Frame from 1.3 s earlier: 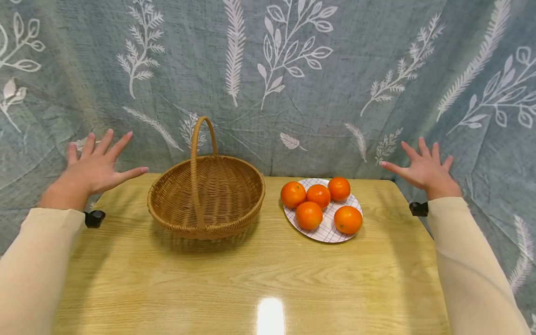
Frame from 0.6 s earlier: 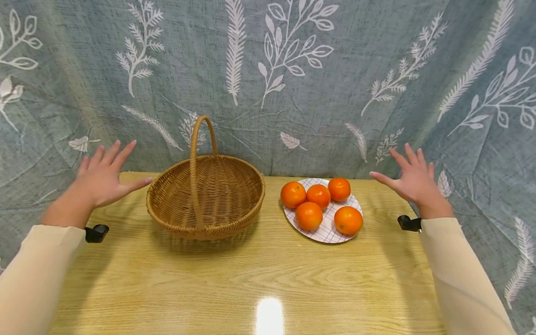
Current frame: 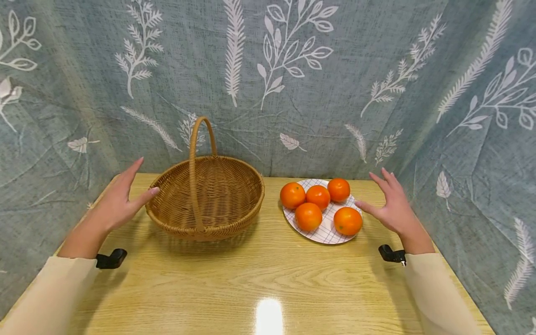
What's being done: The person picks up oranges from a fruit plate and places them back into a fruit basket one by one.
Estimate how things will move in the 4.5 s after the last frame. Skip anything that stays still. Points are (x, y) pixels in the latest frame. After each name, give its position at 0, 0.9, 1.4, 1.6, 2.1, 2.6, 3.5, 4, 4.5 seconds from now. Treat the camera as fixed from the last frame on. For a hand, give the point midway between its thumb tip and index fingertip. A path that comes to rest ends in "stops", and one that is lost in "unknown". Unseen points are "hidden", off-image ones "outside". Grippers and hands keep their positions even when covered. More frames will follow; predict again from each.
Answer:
orange: (348, 221) (347, 221) (346, 221) (345, 217) (327, 201) (305, 189) (261, 166) (234, 157) (216, 165)
left hand: (144, 172) (149, 185) stops
right hand: (350, 187) (333, 216) (332, 216) (331, 211) (314, 197) (294, 185) (251, 161) (224, 153) (207, 161)

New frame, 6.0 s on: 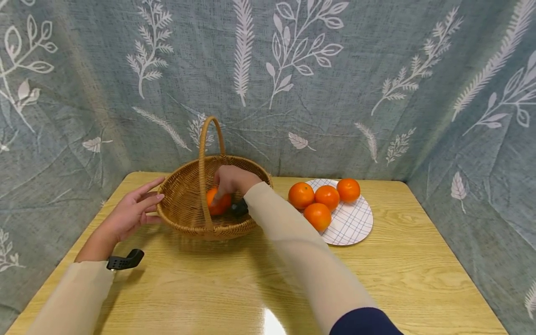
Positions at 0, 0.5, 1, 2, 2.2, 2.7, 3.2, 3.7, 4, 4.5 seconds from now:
orange: (317, 218) (317, 218) (317, 218) (318, 217) (317, 217) (318, 217) (317, 210) (303, 189) (288, 176) (269, 162)
right hand: (205, 194) (223, 176) (275, 172) (305, 210) (304, 211) (305, 212) (304, 206) (291, 183) (278, 172) (260, 157)

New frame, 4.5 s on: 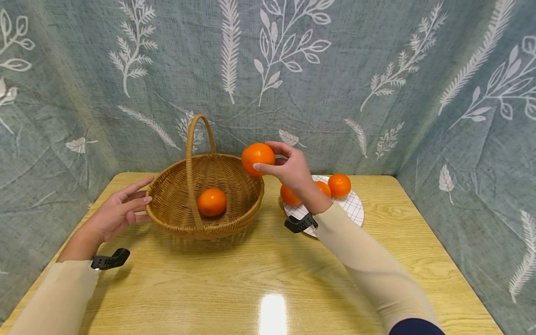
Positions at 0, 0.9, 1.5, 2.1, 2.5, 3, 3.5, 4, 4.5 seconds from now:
orange: (258, 160) (223, 155) (209, 168) (208, 177) (214, 186) stops
right hand: (250, 155) (214, 151) (200, 163) (198, 173) (204, 186) (210, 170) (234, 155) (273, 158) (314, 173)

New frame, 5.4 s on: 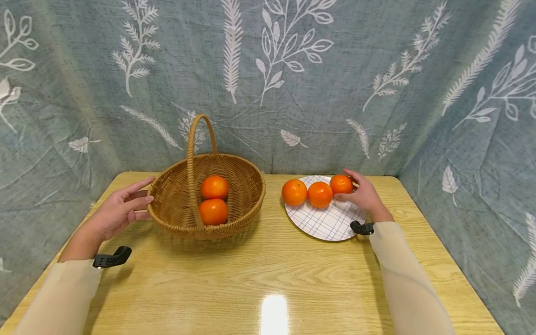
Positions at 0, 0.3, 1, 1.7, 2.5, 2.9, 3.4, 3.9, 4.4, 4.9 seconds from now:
orange: (341, 186) (341, 186) (343, 178) (327, 167) (301, 162) (281, 161) (251, 161) (224, 163) (203, 169) (194, 169)
right hand: (326, 182) (325, 183) (328, 175) (312, 165) (288, 159) (269, 157) (240, 157) (213, 159) (193, 165) (186, 165)

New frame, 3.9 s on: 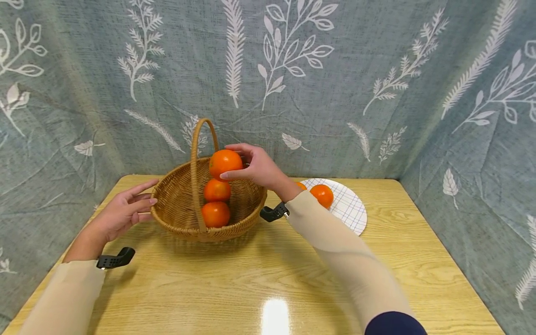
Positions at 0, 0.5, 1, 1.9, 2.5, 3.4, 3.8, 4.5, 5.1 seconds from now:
orange: (226, 166) (205, 172) (197, 171) (188, 197) (189, 206) (198, 211) stops
right hand: (215, 162) (196, 168) (188, 168) (178, 195) (182, 199) (220, 166) (260, 163) (305, 176) (308, 191)

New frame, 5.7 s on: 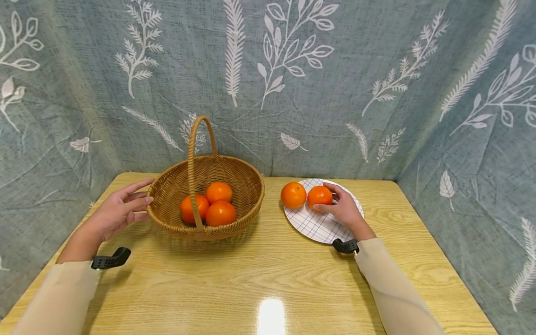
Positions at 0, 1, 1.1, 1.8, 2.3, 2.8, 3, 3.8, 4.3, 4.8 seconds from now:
orange: (319, 198) (311, 189) (307, 187) (280, 174) (258, 165) (228, 163) (216, 165) (190, 181) (195, 181) (197, 185)
right hand: (306, 193) (298, 185) (295, 184) (268, 169) (247, 160) (217, 159) (206, 161) (179, 178) (184, 180) (191, 185)

